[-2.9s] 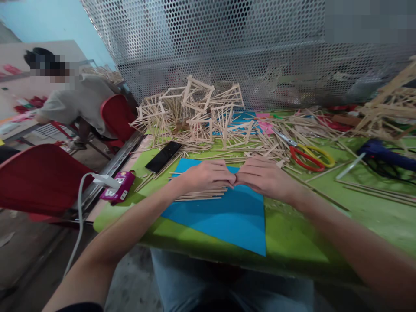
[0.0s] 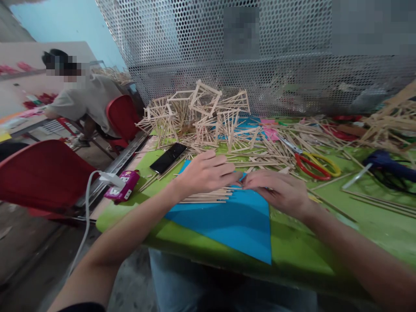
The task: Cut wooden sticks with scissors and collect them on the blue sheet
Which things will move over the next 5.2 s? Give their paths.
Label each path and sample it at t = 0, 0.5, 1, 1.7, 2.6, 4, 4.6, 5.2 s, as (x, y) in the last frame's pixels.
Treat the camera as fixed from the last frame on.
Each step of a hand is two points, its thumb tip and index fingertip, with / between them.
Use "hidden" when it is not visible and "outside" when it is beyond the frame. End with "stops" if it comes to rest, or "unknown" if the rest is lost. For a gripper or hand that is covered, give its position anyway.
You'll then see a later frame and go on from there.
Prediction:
thin wooden stick: (240, 183) (240, 183) (243, 181) (242, 185) (244, 186) (244, 184) (251, 176) (243, 169)
left hand: (237, 180)/(235, 174) (236, 177)/(230, 176) (238, 181)/(234, 176) (240, 184)/(228, 182) (242, 187)/(236, 179) (240, 182)/(232, 179) (246, 178)/(243, 175) (237, 171)/(237, 167)
right hand: (251, 189)/(244, 189) (248, 183)/(245, 188) (249, 186)/(249, 182) (253, 187)/(260, 195) (253, 187)/(254, 192) (261, 185)/(264, 199) (265, 185)/(270, 197) (253, 172)/(247, 171)

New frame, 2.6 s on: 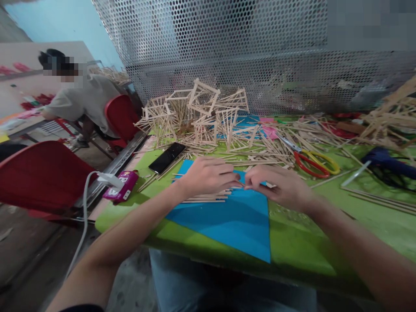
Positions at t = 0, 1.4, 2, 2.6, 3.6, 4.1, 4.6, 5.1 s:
thin wooden stick: (242, 185) (243, 183) (249, 174) (242, 168) (245, 171) (244, 164) (249, 164) (242, 179)
left hand: (241, 186)/(234, 178) (238, 181)/(230, 178) (244, 177)/(241, 173) (235, 170)/(236, 166) (238, 170)/(236, 175) (234, 166)/(232, 166) (236, 170)/(232, 169) (240, 180)/(234, 173)
right hand: (251, 186)/(253, 190) (259, 184)/(262, 197) (263, 183)/(268, 195) (251, 171)/(245, 169) (258, 173)/(256, 181) (262, 160)/(258, 162) (252, 167)/(248, 163) (247, 179)/(244, 180)

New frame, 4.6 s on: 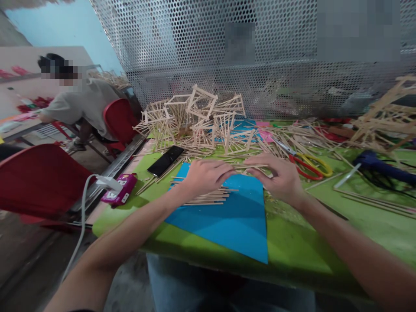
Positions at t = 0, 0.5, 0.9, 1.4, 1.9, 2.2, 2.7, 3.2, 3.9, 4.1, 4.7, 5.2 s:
thin wooden stick: (246, 166) (239, 182) (234, 186) (235, 187) (237, 192) (237, 196) (236, 191) (235, 183) (239, 181) (235, 177) (238, 182) (238, 175)
left hand: (234, 173)/(230, 172) (237, 183)/(231, 176) (235, 185)/(225, 179) (234, 187)/(225, 181) (233, 192)/(227, 183) (233, 198)/(230, 189) (234, 189)/(231, 183) (233, 182)/(230, 175) (234, 179)/(231, 173) (233, 180)/(231, 171) (236, 183)/(229, 176) (233, 176)/(227, 172)
right hand: (249, 170)/(245, 166) (245, 181)/(241, 182) (241, 185)/(238, 185) (245, 187)/(248, 194) (246, 192)/(256, 203) (249, 184)/(265, 187) (243, 196)/(246, 189) (245, 186)/(241, 187) (250, 183)/(254, 192) (250, 181)/(253, 184) (250, 183)/(254, 193) (251, 173)/(255, 172)

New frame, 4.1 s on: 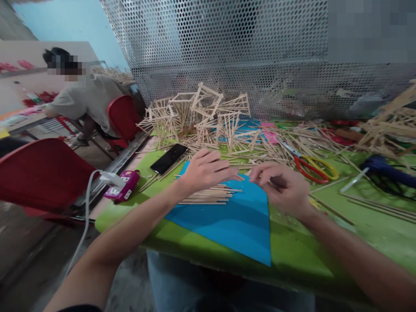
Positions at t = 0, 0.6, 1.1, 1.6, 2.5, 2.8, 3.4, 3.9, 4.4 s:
left hand: (237, 180)/(235, 171) (241, 184)/(234, 176) (238, 176)/(231, 172) (240, 179)/(235, 173) (234, 165)/(231, 154) (240, 176)/(237, 173) (243, 185)/(238, 177) stops
right hand: (255, 181)/(259, 185) (255, 184)/(259, 194) (257, 174)/(261, 173) (247, 180)/(250, 174) (249, 172)/(246, 162) (249, 178)/(247, 173) (253, 185)/(250, 187) (250, 186)/(254, 178) (255, 186)/(258, 188)

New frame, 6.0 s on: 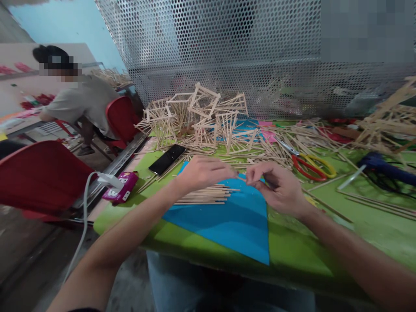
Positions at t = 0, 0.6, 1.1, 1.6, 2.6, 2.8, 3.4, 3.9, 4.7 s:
thin wooden stick: (240, 179) (204, 179) hidden hidden hidden hidden hidden hidden hidden
long thin wooden stick: hidden hidden hidden hidden hidden hidden hidden (221, 189) (223, 173)
left hand: (230, 177)/(233, 175) (208, 178)/(202, 179) (200, 180)/(199, 179) (203, 180)/(202, 180) (233, 179)/(235, 170) (230, 171)/(233, 168) (219, 158)/(223, 156) (216, 150)/(215, 151) (237, 177)/(238, 173)
right hand: (252, 180)/(255, 180) (272, 155)/(267, 155) (283, 157)/(280, 156) (281, 160)/(278, 158) (246, 181)/(238, 163) (247, 182)/(238, 160) (238, 194)/(230, 157) (237, 193)/(232, 189) (245, 177)/(246, 174)

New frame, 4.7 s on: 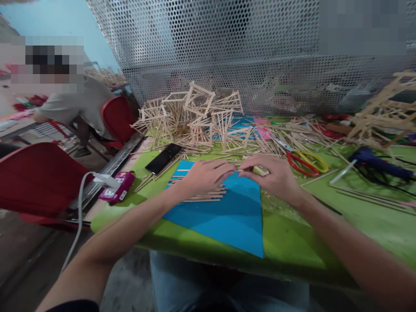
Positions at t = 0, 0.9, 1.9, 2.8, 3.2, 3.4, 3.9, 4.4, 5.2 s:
long thin wooden stick: (218, 171) (209, 174) (207, 171) (209, 170) (203, 161) (205, 162) (219, 164) (224, 162) (218, 158)
left hand: (231, 174)/(233, 170) (234, 187)/(231, 184) (232, 183)/(227, 181) (233, 176)/(232, 174) (221, 159)/(222, 157) (224, 163)/(224, 160) (225, 164)/(226, 162) (226, 166)/(229, 163) (221, 160)/(220, 165)
right hand: (239, 173)/(240, 170) (242, 190)/(247, 189) (244, 184)/(250, 189) (248, 176)/(247, 179) (249, 172)/(248, 175) (250, 168)/(254, 161) (251, 160)/(252, 159) (243, 165)/(237, 160) (296, 162)/(307, 162)

